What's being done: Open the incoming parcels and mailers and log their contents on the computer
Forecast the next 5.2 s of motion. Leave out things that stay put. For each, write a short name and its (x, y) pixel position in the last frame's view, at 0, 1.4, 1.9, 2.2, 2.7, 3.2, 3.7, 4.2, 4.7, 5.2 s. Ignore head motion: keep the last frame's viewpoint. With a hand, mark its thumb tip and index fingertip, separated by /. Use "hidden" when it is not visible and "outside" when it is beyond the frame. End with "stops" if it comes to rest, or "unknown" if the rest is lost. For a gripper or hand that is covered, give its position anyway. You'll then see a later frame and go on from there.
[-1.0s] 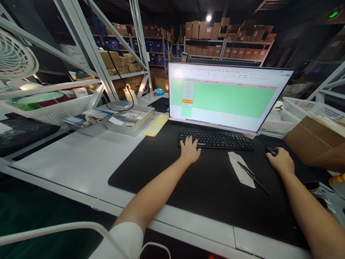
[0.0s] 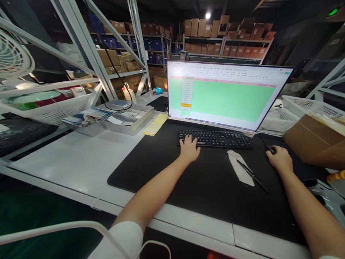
left hand: (199, 147)/(196, 138) (199, 147)/(196, 138) (212, 150)/(210, 141) (230, 147)/(227, 139) (230, 148)/(230, 140) stops

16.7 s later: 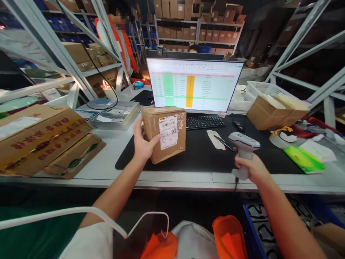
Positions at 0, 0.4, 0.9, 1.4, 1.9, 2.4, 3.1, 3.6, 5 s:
small taped cardboard parcel: (158, 137) (175, 135) (140, 147) (143, 147) (141, 147) (166, 141) (166, 139) (166, 139) (159, 147)
gray handheld barcode scanner: (244, 150) (240, 157) (262, 158) (276, 158) stops
black utility knife: (224, 143) (224, 143) (224, 143) (223, 143) (223, 142) (223, 142) (196, 149) (214, 129) (187, 168)
right hand: (238, 159)/(236, 152) (233, 167)/(238, 167) unknown

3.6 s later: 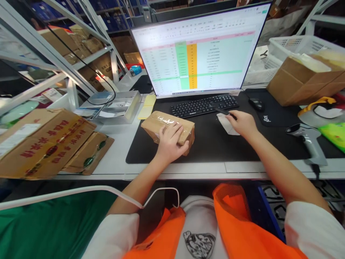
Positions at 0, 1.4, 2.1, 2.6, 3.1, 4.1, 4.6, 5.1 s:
small taped cardboard parcel: (169, 132) (162, 142) (161, 141) (167, 142) (165, 155) (163, 159) (164, 159) (192, 146)
black utility knife: (225, 113) (190, 164) (193, 144) (191, 150) (143, 161) (232, 153) (179, 154) (182, 154)
left hand: (185, 141)/(185, 130) (166, 158)/(162, 142) (178, 156)/(170, 149) (155, 143)/(146, 129) (157, 161)/(153, 159) (158, 170)/(155, 163) (151, 153)/(152, 136) (182, 144)/(179, 134)
right hand: (225, 119)/(224, 116) (206, 167)/(203, 163) (210, 146)/(210, 143) (208, 151)/(206, 150) (178, 155)/(175, 151) (248, 149)/(252, 148) (200, 155)/(196, 149) unknown

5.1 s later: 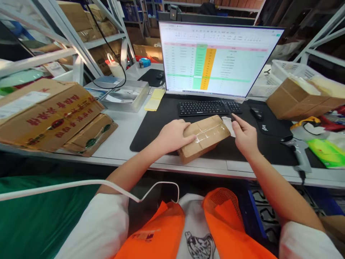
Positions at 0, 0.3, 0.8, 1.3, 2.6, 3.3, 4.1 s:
small taped cardboard parcel: (203, 139) (199, 137) (202, 138) (199, 137) (201, 139) (205, 139) (203, 130)
black utility knife: (214, 136) (218, 136) (222, 130) (239, 132) hidden hidden hidden
pale blue phone box: hidden hidden hidden hidden (199, 135) (207, 135) (217, 117)
left hand: (194, 136)/(191, 127) (193, 132)/(194, 125) (193, 131)/(193, 128) (211, 124)/(208, 118) (191, 158)/(184, 151) (192, 146)/(196, 129) (163, 135)/(150, 99)

